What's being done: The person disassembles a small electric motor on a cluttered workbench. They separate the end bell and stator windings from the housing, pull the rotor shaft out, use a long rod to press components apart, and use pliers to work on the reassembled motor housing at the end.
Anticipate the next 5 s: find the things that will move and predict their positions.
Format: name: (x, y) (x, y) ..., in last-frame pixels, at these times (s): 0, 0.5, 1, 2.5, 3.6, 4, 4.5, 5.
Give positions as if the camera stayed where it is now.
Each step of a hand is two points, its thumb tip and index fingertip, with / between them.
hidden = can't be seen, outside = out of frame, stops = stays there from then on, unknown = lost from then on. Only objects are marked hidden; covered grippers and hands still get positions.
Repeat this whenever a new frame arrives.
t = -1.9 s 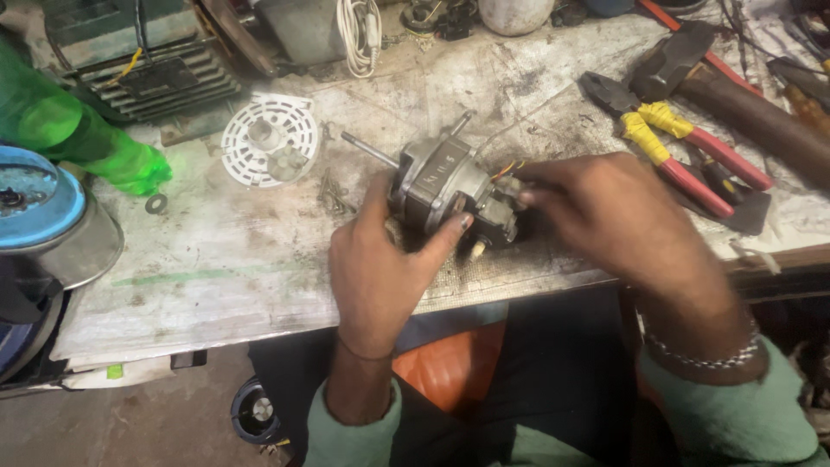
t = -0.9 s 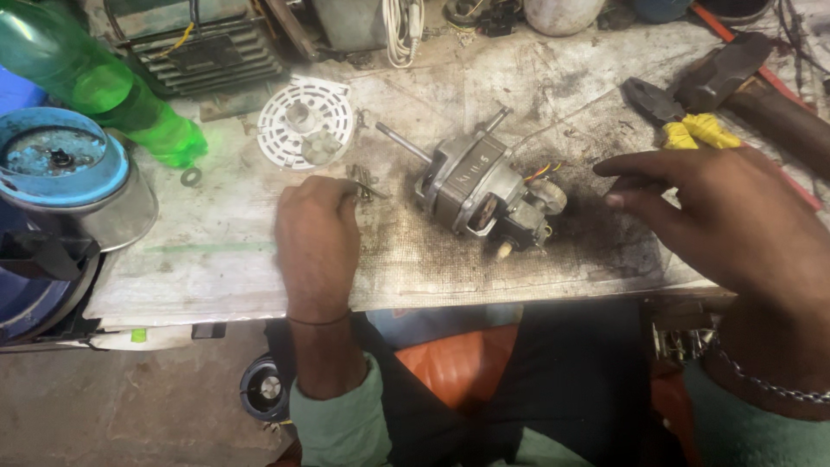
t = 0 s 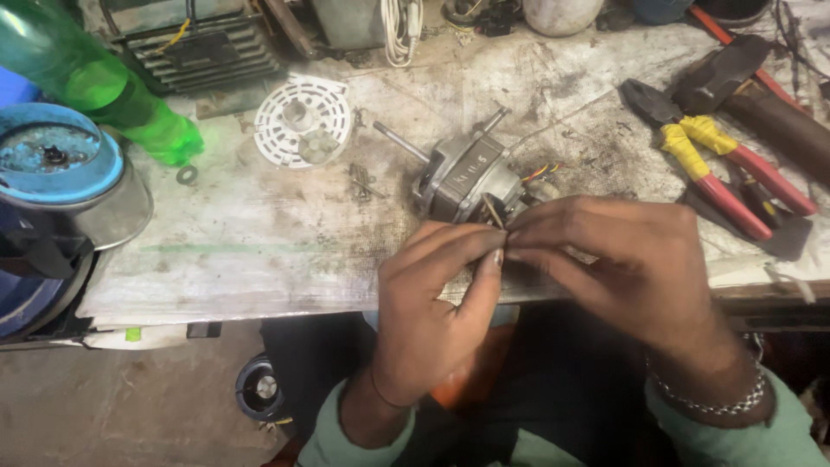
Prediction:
long thin screw: (494, 214) (485, 222) (479, 223) (466, 214) hidden hidden hidden hidden
amber-handled screwdriver: hidden hidden hidden hidden outside outside (560, 242) (521, 252)
left hand: (495, 255)/(499, 234) (464, 222)/(437, 177) (463, 221)/(437, 178) (454, 218)/(435, 175) (465, 231)/(467, 220) (461, 232)/(470, 214) (470, 233)/(475, 209) (470, 231)/(472, 213)
right hand: (526, 257)/(524, 235) (513, 249)/(518, 237) (511, 262)/(515, 248) (468, 234)/(489, 214) (810, 99)/outside (820, 114)/outside (588, 272)/(597, 228) (543, 283)/(552, 251)

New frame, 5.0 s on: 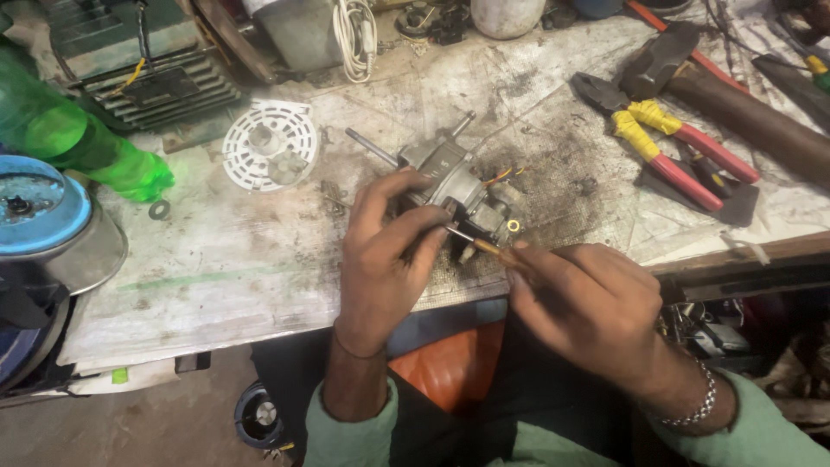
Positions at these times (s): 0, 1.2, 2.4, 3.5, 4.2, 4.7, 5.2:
amber-handled screwdriver: (490, 248) (497, 249) (498, 236) (495, 232) (494, 233) (500, 232) (501, 236)
left hand: (446, 233)/(444, 215) (448, 228)/(400, 197) (454, 223)/(400, 183) (445, 219)/(406, 192) stops
right hand: (519, 275)/(523, 243) (504, 274)/(527, 241) (505, 251)/(523, 218) (501, 251)/(519, 235) (501, 251)/(519, 236) (508, 246)/(522, 223) (499, 256)/(527, 231)

